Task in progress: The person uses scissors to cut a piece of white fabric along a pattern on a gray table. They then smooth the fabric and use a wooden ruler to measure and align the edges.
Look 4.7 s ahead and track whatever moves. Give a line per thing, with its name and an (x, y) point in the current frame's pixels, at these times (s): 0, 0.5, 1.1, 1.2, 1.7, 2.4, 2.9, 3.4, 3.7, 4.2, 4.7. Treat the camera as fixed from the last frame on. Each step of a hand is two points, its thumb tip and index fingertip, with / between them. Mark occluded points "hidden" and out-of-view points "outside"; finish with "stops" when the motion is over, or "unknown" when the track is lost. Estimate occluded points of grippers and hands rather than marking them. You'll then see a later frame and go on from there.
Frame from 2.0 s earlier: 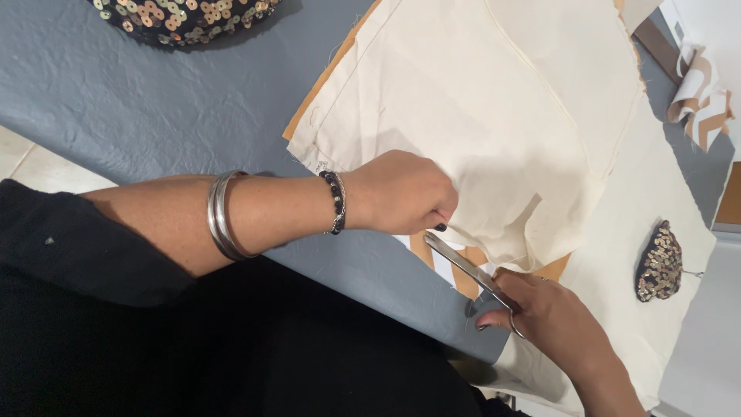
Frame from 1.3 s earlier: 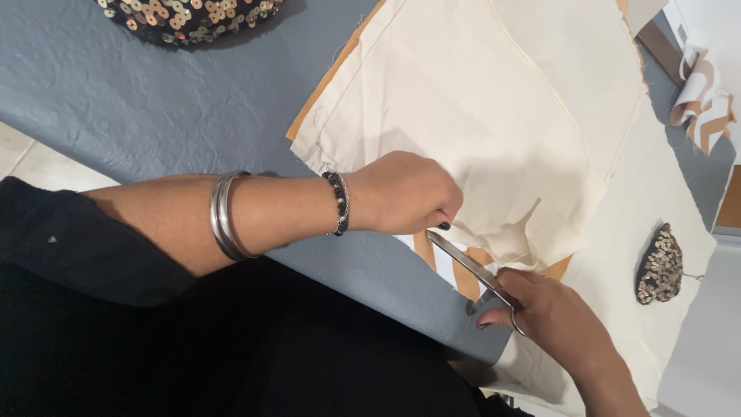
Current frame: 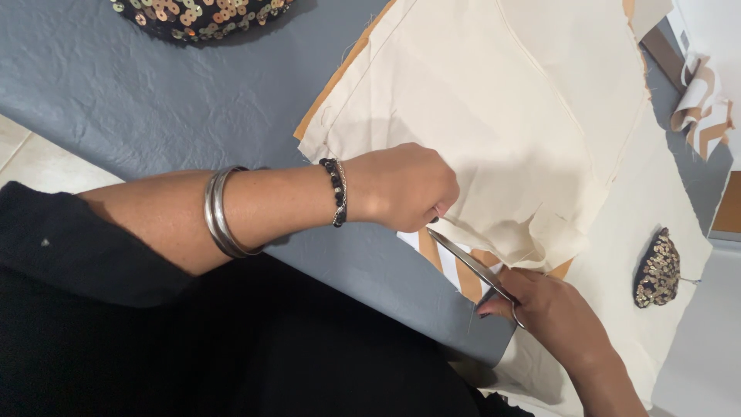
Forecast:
silver metal scissors: (484, 275) (484, 273) (483, 273) (483, 272) (479, 270) (477, 267) (476, 269) (477, 270) (474, 267) (474, 267) (475, 288)
left hand: (415, 198)/(414, 211) (417, 200)/(418, 216) (418, 198)/(418, 211) (423, 197)/(424, 212) (427, 194)/(427, 209) (432, 195)/(432, 207) (411, 193)/(410, 206) (416, 198)/(417, 206) (412, 193)/(413, 207) (411, 186)/(413, 202) (410, 186)/(418, 205)
right hand: (484, 312)/(478, 266) (481, 311)/(475, 260) (477, 313)/(471, 262) (481, 310)/(475, 258) (473, 311)/(480, 271) (472, 304)/(497, 287) (470, 306)/(501, 294) (470, 307)/(491, 291) (467, 305)/(494, 294) (462, 307)/(474, 296) (475, 324)/(494, 296)

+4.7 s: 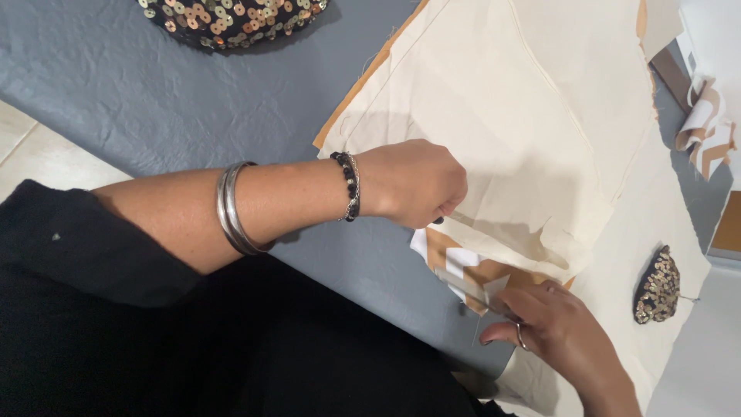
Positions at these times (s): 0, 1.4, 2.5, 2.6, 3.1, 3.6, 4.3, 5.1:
silver metal scissors: (484, 300) (478, 280) (478, 276) (478, 275) (479, 272) (479, 273) (484, 279) (555, 287)
cream fabric panel with mustard and chevron layers: (499, 123) (500, 119) (500, 120) (501, 120) (501, 121) (502, 121) (509, 120) (538, 142)
left hand: (424, 197)/(431, 216) (427, 193)/(425, 209) (428, 193)/(429, 209) (427, 193)/(429, 209) (429, 195)/(431, 210) (429, 192)/(430, 207) (427, 191)/(426, 204) (412, 290)/(439, 265)
right hand: (483, 336)/(503, 310) (468, 318)/(489, 309) (468, 310)/(498, 304) (467, 311)/(495, 302) (473, 307)/(498, 289) (472, 308)/(505, 296) (470, 317)/(486, 306) (516, 317)/(540, 275)

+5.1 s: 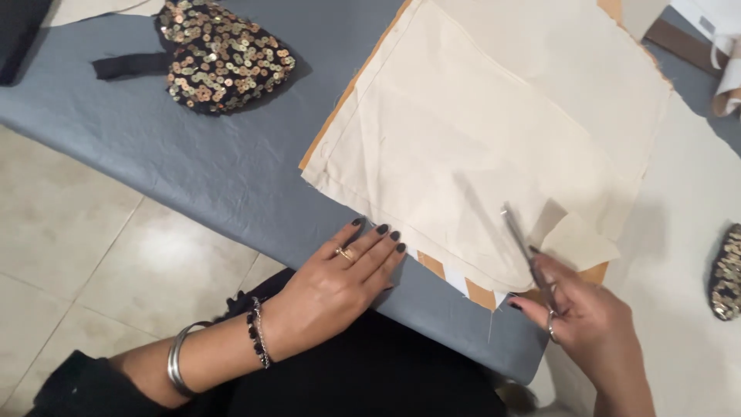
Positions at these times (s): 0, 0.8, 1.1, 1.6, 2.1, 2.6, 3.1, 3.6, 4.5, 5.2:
silver metal scissors: (534, 266) (578, 280) (568, 305) outside (677, 332) stops
cream fabric panel with mustard and chevron layers: (486, 133) (504, 138) (494, 147) (512, 143) (529, 158) (546, 157) (539, 157) (538, 154) (524, 162) (539, 148)
left hand: (379, 276)/(402, 252) (432, 240)/(443, 236) (433, 253)/(447, 242) (515, 240)/(543, 234) (513, 314)/(517, 318) (532, 294)/(564, 283) (504, 290)/(503, 282) (517, 249)/(502, 256) (512, 239)/(498, 246) (461, 249)/(461, 245)
right hand: (517, 310)/(536, 263) (568, 291)/(574, 287) (559, 315)/(560, 314) (674, 380)/(681, 342) (660, 365)/(692, 359) (532, 323)/(523, 310) (556, 319)/(556, 311) (549, 291)/(554, 287) (523, 291)/(519, 281) (472, 270)/(463, 263)

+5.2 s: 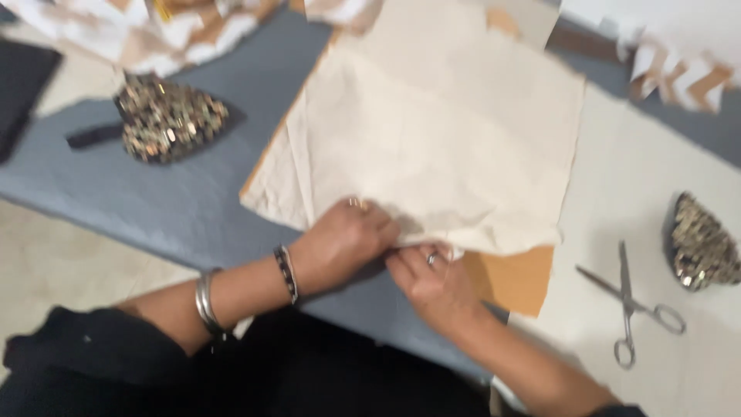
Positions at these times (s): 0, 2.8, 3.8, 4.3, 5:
cream fabric panel with mustard and chevron layers: (431, 145) (448, 153) (406, 173) (403, 173) (392, 170)
right hand: (394, 261)/(389, 258) (406, 286)/(388, 270) (457, 303)/(451, 296) (356, 286)/(349, 272) (354, 276)/(346, 275)

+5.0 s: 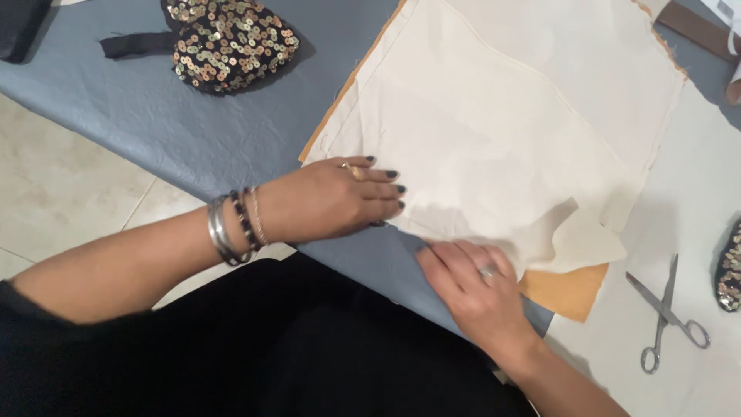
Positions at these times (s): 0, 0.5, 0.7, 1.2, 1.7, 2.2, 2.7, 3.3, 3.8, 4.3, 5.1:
silver metal scissors: (665, 310) (665, 310) (665, 310) (665, 310) (665, 310) (665, 310) (665, 310) (665, 310) (665, 310) (665, 310) (677, 332)
cream fabric panel with mustard and chevron layers: (498, 137) (497, 135) (492, 138) (485, 147) (469, 146) (466, 149) (480, 151) (488, 151) (492, 144) (479, 141) (463, 131)
left hand: (375, 218)/(400, 209) (313, 187)/(339, 179) (307, 177)/(331, 173) (333, 204)/(359, 196) (478, 333)/(490, 283) (479, 336)/(494, 285) (479, 335)/(493, 284) (409, 247)/(421, 206) (374, 217)/(381, 198) (434, 247)/(461, 240) (556, 309)/(546, 320)
right hand: (433, 250)/(424, 247) (496, 276)/(475, 262) (540, 288)/(505, 270) (549, 326)/(537, 305) (506, 278)/(504, 274) (517, 278)/(513, 275) (555, 302)/(555, 304) (543, 299)/(527, 300) (511, 309)/(507, 305) (542, 327)/(542, 318) (672, 375)/(688, 335)

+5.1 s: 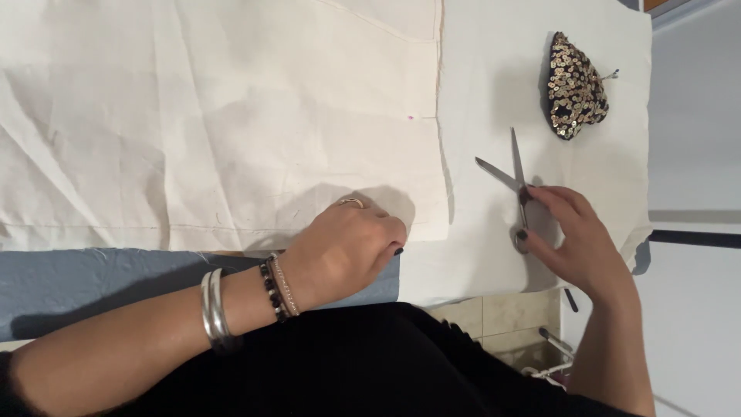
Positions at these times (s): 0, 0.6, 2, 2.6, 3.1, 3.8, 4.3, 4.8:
silver metal scissors: (522, 191) (525, 187) (521, 206) (355, 214) (223, 219) (205, 219) (309, 180) (520, 151)
cream fabric panel with mustard and chevron layers: (226, 81) (223, 75) (195, 93) (195, 93) (167, 79) (151, 77) (114, 85) (136, 122)
left hand: (386, 240)/(383, 255) (395, 258)/(398, 260) outside (1, 291)/(37, 287) (12, 290)/(34, 282) (38, 285)/(47, 280) outside outside
right hand: (527, 236)/(530, 191) (453, 214)/(420, 204) (534, 246)/(546, 222) (401, 261)/(400, 216) (300, 230)/(300, 189) (289, 208)/(288, 199) (354, 222)/(381, 208) (538, 193)/(544, 170)

